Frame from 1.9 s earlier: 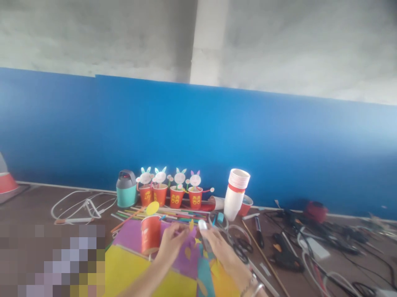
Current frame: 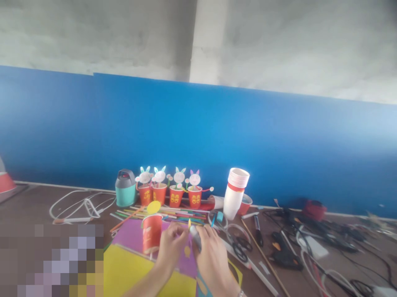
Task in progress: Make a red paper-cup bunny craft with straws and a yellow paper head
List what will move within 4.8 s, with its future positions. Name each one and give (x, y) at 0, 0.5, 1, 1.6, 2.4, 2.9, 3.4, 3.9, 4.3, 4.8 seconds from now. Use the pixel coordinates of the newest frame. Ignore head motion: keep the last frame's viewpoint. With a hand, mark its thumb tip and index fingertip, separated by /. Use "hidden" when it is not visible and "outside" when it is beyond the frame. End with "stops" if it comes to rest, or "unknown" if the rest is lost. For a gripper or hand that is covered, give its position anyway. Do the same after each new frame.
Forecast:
right hand: (198, 242)/(192, 227) (199, 243)/(192, 230) (200, 244)/(192, 231) (201, 246)/(191, 234) (197, 246)/(192, 239) (201, 244)/(193, 233) (201, 247)/(191, 237) (201, 245)/(193, 235) stops

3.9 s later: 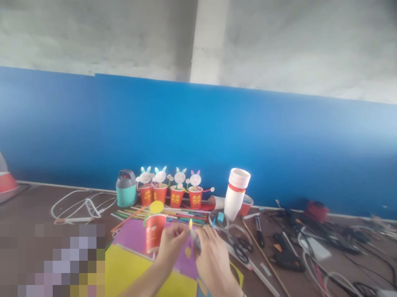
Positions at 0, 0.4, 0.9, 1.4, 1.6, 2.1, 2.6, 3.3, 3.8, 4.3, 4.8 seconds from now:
red paper cup with straws and yellow head: (154, 233) (154, 233) (154, 233) (154, 233) (154, 233) (154, 233) (154, 233) (154, 233) (154, 239) (166, 255) (168, 259)
small white glue bottle: (195, 238) (197, 236) (196, 237) (217, 227) (219, 228) (222, 232) (222, 236) hidden hidden hidden hidden
small yellow paper ear: (190, 224) (191, 224) (191, 224) (189, 223) (189, 223) (190, 223) (195, 228) (203, 227) (199, 221) (191, 197) (189, 201)
left hand: (191, 229)/(188, 238) (192, 229)/(187, 241) (190, 229)/(186, 239) (189, 225)/(184, 236) (189, 226)/(183, 237) (190, 227)/(186, 236) (194, 230)/(191, 239) (151, 200)/(148, 196) (165, 204)/(161, 197) (184, 212)/(185, 211) (183, 214)/(184, 212)
right hand: (202, 246)/(194, 235) (202, 245)/(194, 236) (202, 242)/(195, 234) (216, 231)/(217, 230) (218, 234)/(216, 228) (223, 233)/(220, 221) (217, 228)/(220, 214) (203, 221)/(202, 225) (199, 215)/(197, 219) (191, 193)/(187, 194) (189, 198)/(186, 199)

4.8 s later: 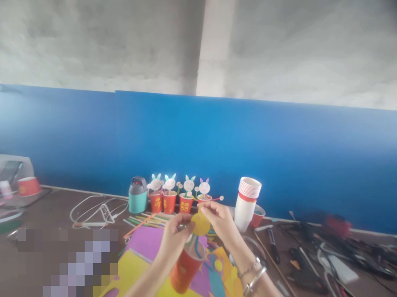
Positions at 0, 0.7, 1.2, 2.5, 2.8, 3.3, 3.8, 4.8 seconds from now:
red paper cup with straws and yellow head: (187, 265) (188, 267) (190, 268) (197, 268) (201, 262) (200, 270) (201, 272) (192, 247)
small yellow paper ear: (200, 210) (199, 209) (202, 211) (196, 209) (195, 216) (194, 218) (191, 211) (181, 206)
left hand: (195, 223)/(195, 221) (196, 223)/(195, 221) (196, 224)/(196, 223) (197, 223)/(196, 223) (199, 225)/(197, 220) (197, 224)/(196, 233) (202, 226)/(203, 225) (189, 217)/(188, 217)
right hand: (200, 207)/(196, 208) (199, 209)/(197, 210) (199, 215)/(197, 211) (206, 217)/(204, 210) (204, 230)/(203, 219) (203, 232)/(202, 222) (209, 221)/(206, 220) (221, 249)/(214, 255)

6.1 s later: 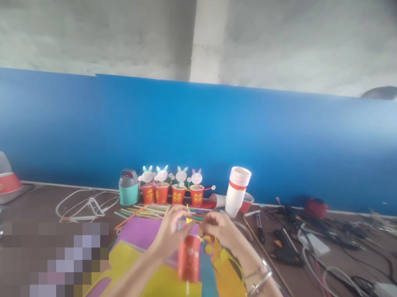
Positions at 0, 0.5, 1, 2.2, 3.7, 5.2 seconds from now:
small white glue bottle: (225, 236) (225, 236) (211, 224) (201, 221) (198, 225) (199, 225)
small yellow paper ear: (202, 227) (192, 220) (190, 219) stops

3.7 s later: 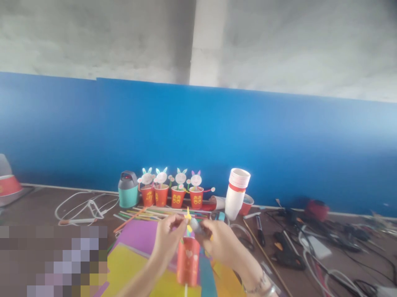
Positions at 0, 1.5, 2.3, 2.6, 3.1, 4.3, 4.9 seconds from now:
red paper cup with straws and yellow head: (188, 261) (188, 261) (188, 261) (188, 261) (188, 261) (189, 260) (188, 279)
small white glue bottle: (197, 227) (198, 228) (210, 217) (222, 222) hidden hidden (222, 242)
small yellow paper ear: (188, 211) (188, 211) (188, 211) (188, 211) (188, 211) (188, 212) (203, 225)
small yellow paper ear: (189, 218) (189, 218) (189, 219) (187, 218) (188, 219) (204, 222) (210, 216)
left hand: (187, 219)/(188, 225) (189, 220)/(190, 226) (186, 217)/(188, 223) (188, 218)/(189, 224) (188, 220)/(189, 227) (187, 228)/(184, 231) (198, 242)/(186, 235)
right hand: (199, 234)/(206, 243) (205, 233)/(199, 225) (212, 222)/(212, 218) (221, 224)/(221, 222) unknown

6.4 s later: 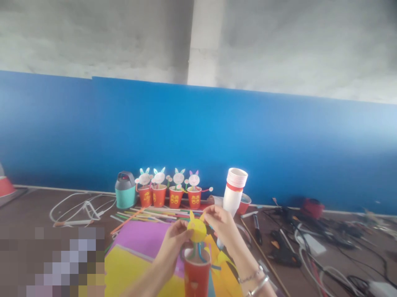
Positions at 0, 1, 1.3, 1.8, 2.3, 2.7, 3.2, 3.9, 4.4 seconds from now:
left hand: (196, 229)/(190, 229) (197, 230)/(190, 231) (196, 230)/(191, 231) (196, 228)/(189, 231) (197, 229)/(191, 232) (196, 227)/(190, 230) (198, 228)/(192, 233) (195, 222)/(191, 229) (192, 220)/(191, 223)
right hand: (205, 215)/(204, 215) (202, 222)/(201, 215) (202, 222)/(200, 214) (201, 222)/(201, 213) (200, 223)/(201, 211) (198, 223)/(200, 211) (201, 223)/(201, 209) (197, 219)/(204, 227) (196, 221)/(198, 228)

